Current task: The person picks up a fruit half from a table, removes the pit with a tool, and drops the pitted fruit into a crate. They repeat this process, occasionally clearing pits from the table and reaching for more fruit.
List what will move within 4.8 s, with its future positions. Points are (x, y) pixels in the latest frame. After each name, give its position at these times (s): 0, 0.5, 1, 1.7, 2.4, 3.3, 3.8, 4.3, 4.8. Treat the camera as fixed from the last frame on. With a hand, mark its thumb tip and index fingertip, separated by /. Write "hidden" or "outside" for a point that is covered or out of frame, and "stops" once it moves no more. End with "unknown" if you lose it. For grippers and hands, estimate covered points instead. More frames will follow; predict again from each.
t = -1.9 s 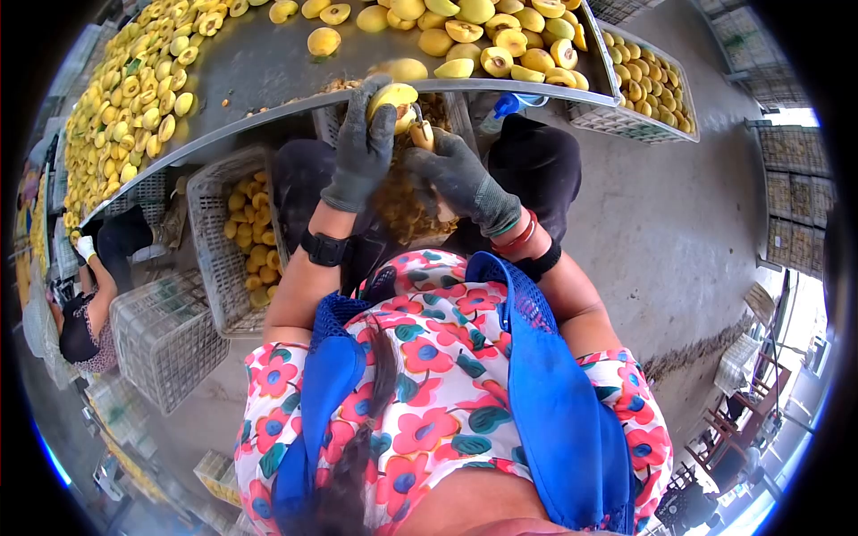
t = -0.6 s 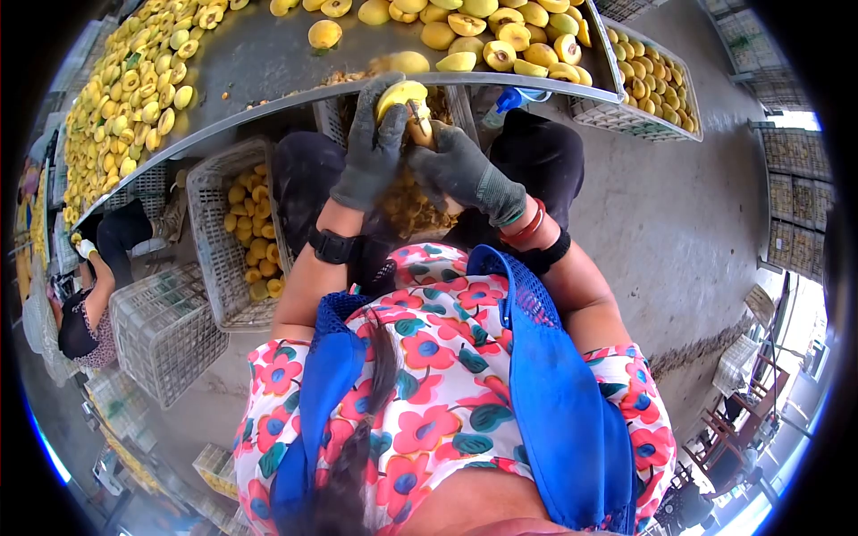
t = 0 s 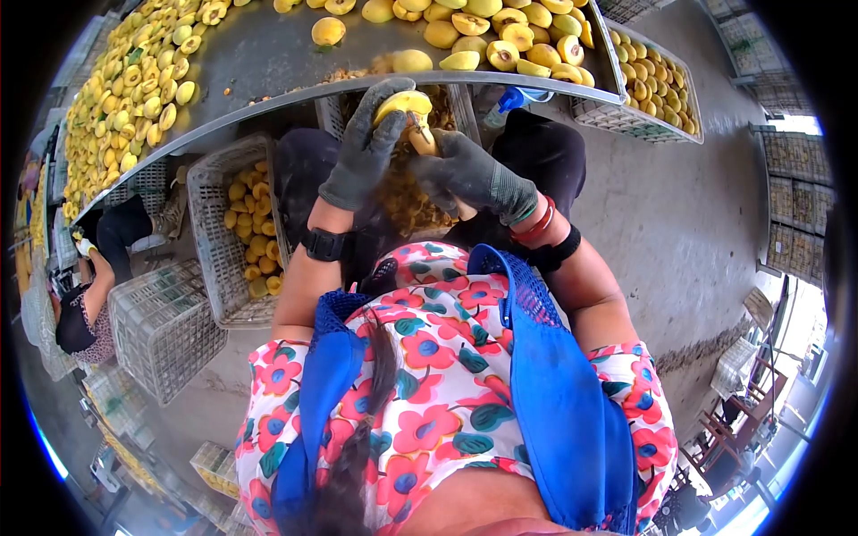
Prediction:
wooden-handled pitting tool: (422, 139) (418, 153) (417, 156) (416, 163) (381, 152) (405, 148) (431, 140) (416, 128) (413, 119)
yellow peach half: (402, 106) (396, 116) (392, 121) (395, 126) (354, 108) hidden hidden hidden hidden
yellow peach half: (410, 62) (410, 62) (410, 62) (410, 62) (410, 62) (410, 62) (411, 59) (356, 56) (385, 93)
left hand: (403, 117)/(405, 88) (398, 128)/(404, 95) (393, 132)/(397, 100) (394, 136)/(398, 100) (351, 114)/(336, 82) (361, 69)/(351, 50) (417, 60)/(400, 38) (343, 68)/(351, 51) (360, 88)/(385, 65)
right hand: (414, 170)/(416, 169) (406, 179)/(417, 183) (409, 181)/(413, 185) (411, 188)/(432, 193) (374, 178)/(373, 173) (402, 174)/(402, 164) (420, 161)/(424, 152) (407, 147)/(410, 139) (399, 139)/(407, 122)

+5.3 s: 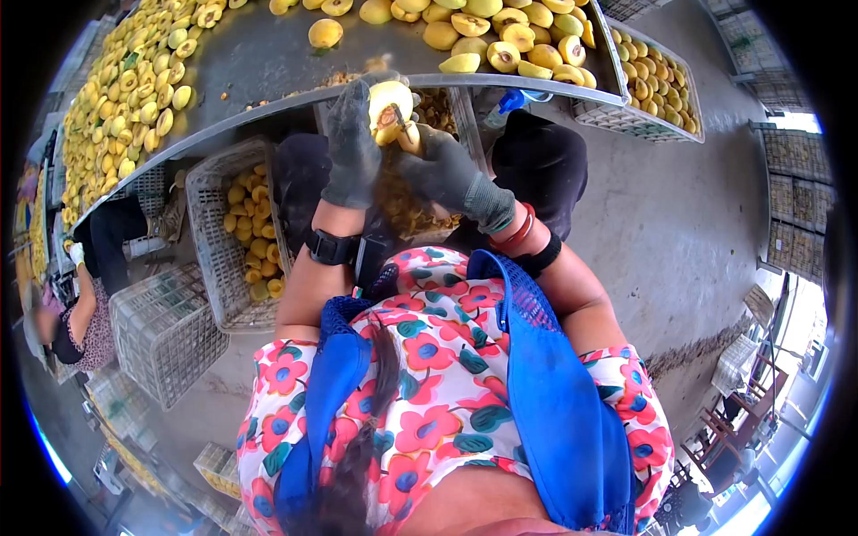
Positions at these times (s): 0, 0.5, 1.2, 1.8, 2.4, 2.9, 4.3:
wooden-handled pitting tool: (409, 137) (400, 155) (400, 168) (410, 162) (412, 137) (440, 106) (410, 139)
yellow peach half: (326, 33) (326, 33) (326, 33) (328, 32) (344, 62) (398, 98) (381, 109)
left hand: (386, 103)/(384, 82) (345, 90)/(402, 92) (207, 170)/(196, 171) (324, 42)/(319, 17) (312, 81)/(327, 62) (400, 124)/(391, 72) (385, 110)/(375, 82)
right hand: (392, 160)/(389, 149) (389, 186)/(386, 181) (398, 197)/(396, 185) (408, 177)/(414, 173) (406, 158)/(410, 147) (406, 122)/(425, 101) (392, 165)/(389, 163)

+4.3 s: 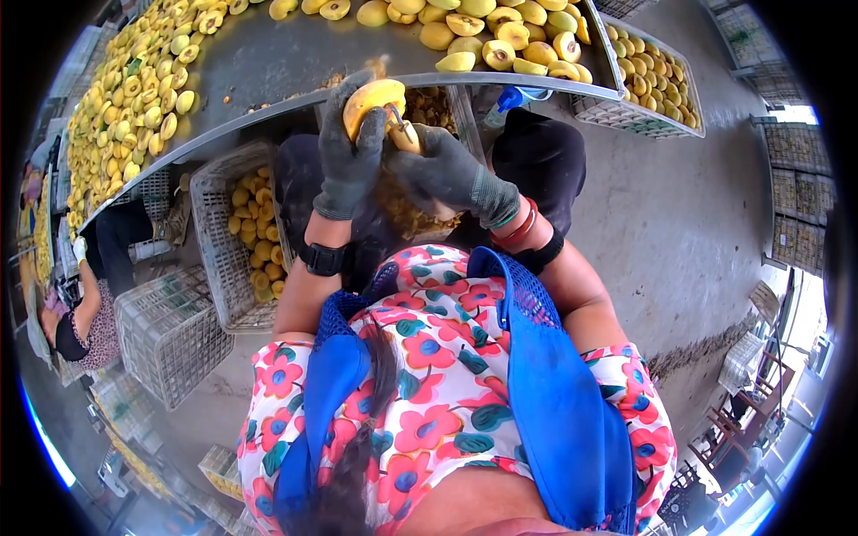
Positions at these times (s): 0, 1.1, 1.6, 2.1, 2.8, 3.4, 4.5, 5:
wooden-handled pitting tool: (405, 135) (383, 166) (406, 170) (440, 158) (449, 147) (458, 114) (426, 137) (418, 161)
yellow peach half: (374, 106) (337, 110) hidden hidden hidden hidden hidden hidden
yellow-green peach half: (456, 62) (456, 62) (456, 62) (456, 59) (447, 59) (438, 84) (420, 102) (387, 104)
left hand: (379, 107)/(369, 81) (323, 108)/(345, 98) (276, 113)/(254, 103) (448, 58)/(443, 49) (452, 59)/(427, 54) (438, 85)/(432, 62) (404, 81)/(418, 82) (365, 86)/(383, 81)
right hand: (388, 161)/(385, 160) (375, 190)/(370, 176) (402, 184)/(407, 167) (436, 174)/(443, 154) (441, 162)/(449, 140) (443, 129)/(459, 107) (416, 166)/(412, 165) (411, 188)/(412, 187)

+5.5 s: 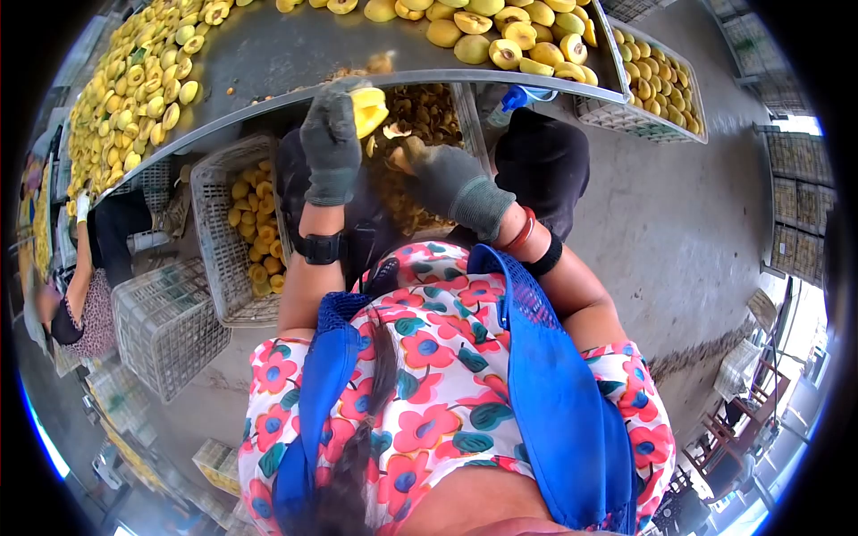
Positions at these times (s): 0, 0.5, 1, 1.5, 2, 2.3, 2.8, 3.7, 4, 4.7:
wooden-handled pitting tool: (402, 154) (428, 150) (472, 140) (457, 129) (456, 99) (458, 91) (459, 99) (425, 132) (420, 131) (415, 138)
yellow-green peach half: (472, 48) (472, 48) (468, 38) (396, 46) (406, 90) (414, 107) (414, 99) (398, 100) stops
left hand: (338, 94)/(356, 85) (298, 77)/(285, 68) (473, 60)/(478, 42) (396, 52)/(388, 20) (414, 120)/(404, 58) (422, 134)/(409, 73) (419, 111)/(400, 75) (400, 103)/(392, 80) stops
right hand: (401, 173)/(413, 152) (427, 169)/(437, 152) (460, 150)/(471, 137) (443, 144)/(453, 133) (426, 116)/(447, 95) (436, 105)/(450, 92) (440, 111)/(456, 87) (409, 149)/(412, 135) (402, 148)/(394, 137) (402, 164)/(399, 159)

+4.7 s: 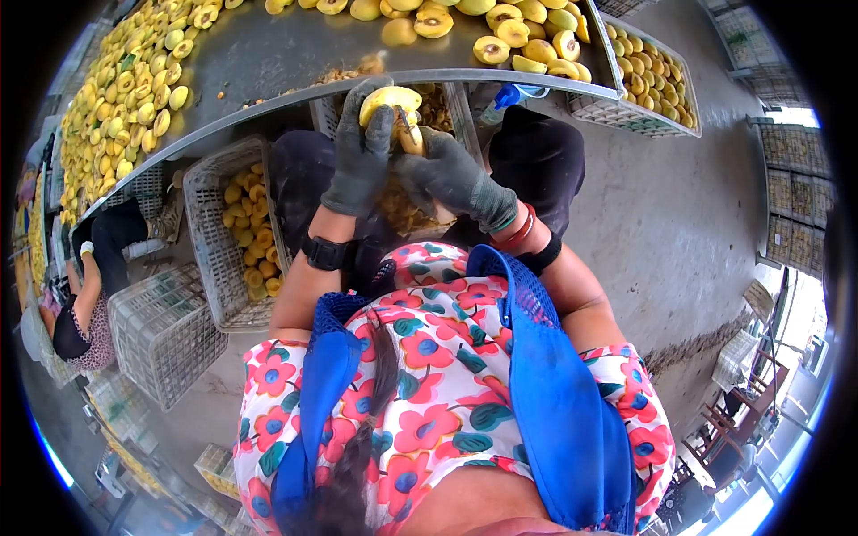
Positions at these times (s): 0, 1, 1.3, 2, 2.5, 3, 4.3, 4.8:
wooden-handled pitting tool: (410, 138) (399, 172) (411, 154) (427, 120) (427, 119) (432, 108) (417, 122) (413, 144)
yellow peach half: (398, 32) (398, 32) (398, 32) (390, 54) (404, 92) (401, 81) (397, 86) (398, 102)
left hand: (391, 107)/(385, 83) (193, 193)/(172, 195) (369, 48)/(358, 24) (378, 72)/(383, 54) (379, 85)/(398, 72) (391, 84)/(392, 63) (402, 99)/(383, 66) (386, 102)/(397, 81)
right hand: (398, 165)/(395, 159) (399, 196)/(400, 185) (409, 175)/(409, 161) (412, 143)/(417, 130) (414, 134)/(423, 120) (409, 121)/(409, 108) (394, 137)/(393, 130) (402, 167)/(407, 175)

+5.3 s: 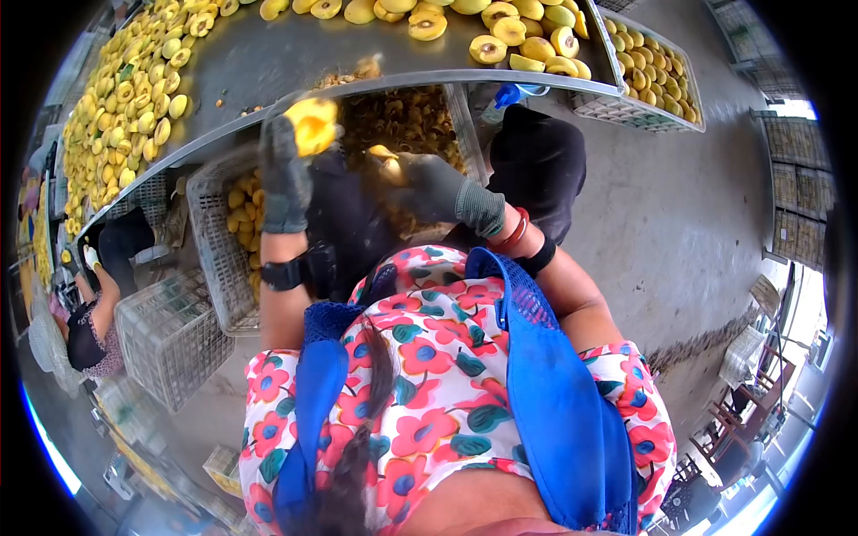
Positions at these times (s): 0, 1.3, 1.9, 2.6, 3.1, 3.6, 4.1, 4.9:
wooden-handled pitting tool: (391, 169) (434, 145) (437, 121) (433, 126) (426, 125) (424, 130) (420, 152) (402, 180)
yellow peach half: (428, 25) (416, 49) (406, 84) (402, 92) (405, 92) (408, 97) (408, 116) (203, 215)
left hand: (304, 132)/(293, 106) (423, 52)/(407, 27) (410, 78)/(402, 63) (407, 92)/(393, 63) (409, 99)/(389, 67) (411, 103)/(398, 72) (402, 117)/(415, 92) (205, 210)/(189, 209)
right hand: (389, 194)/(391, 178) (423, 164)/(432, 150) (418, 136)/(417, 125) (416, 142)/(410, 142) (411, 140)/(406, 134) (407, 145)/(405, 143) (412, 169)/(423, 183) (400, 197)/(399, 178)

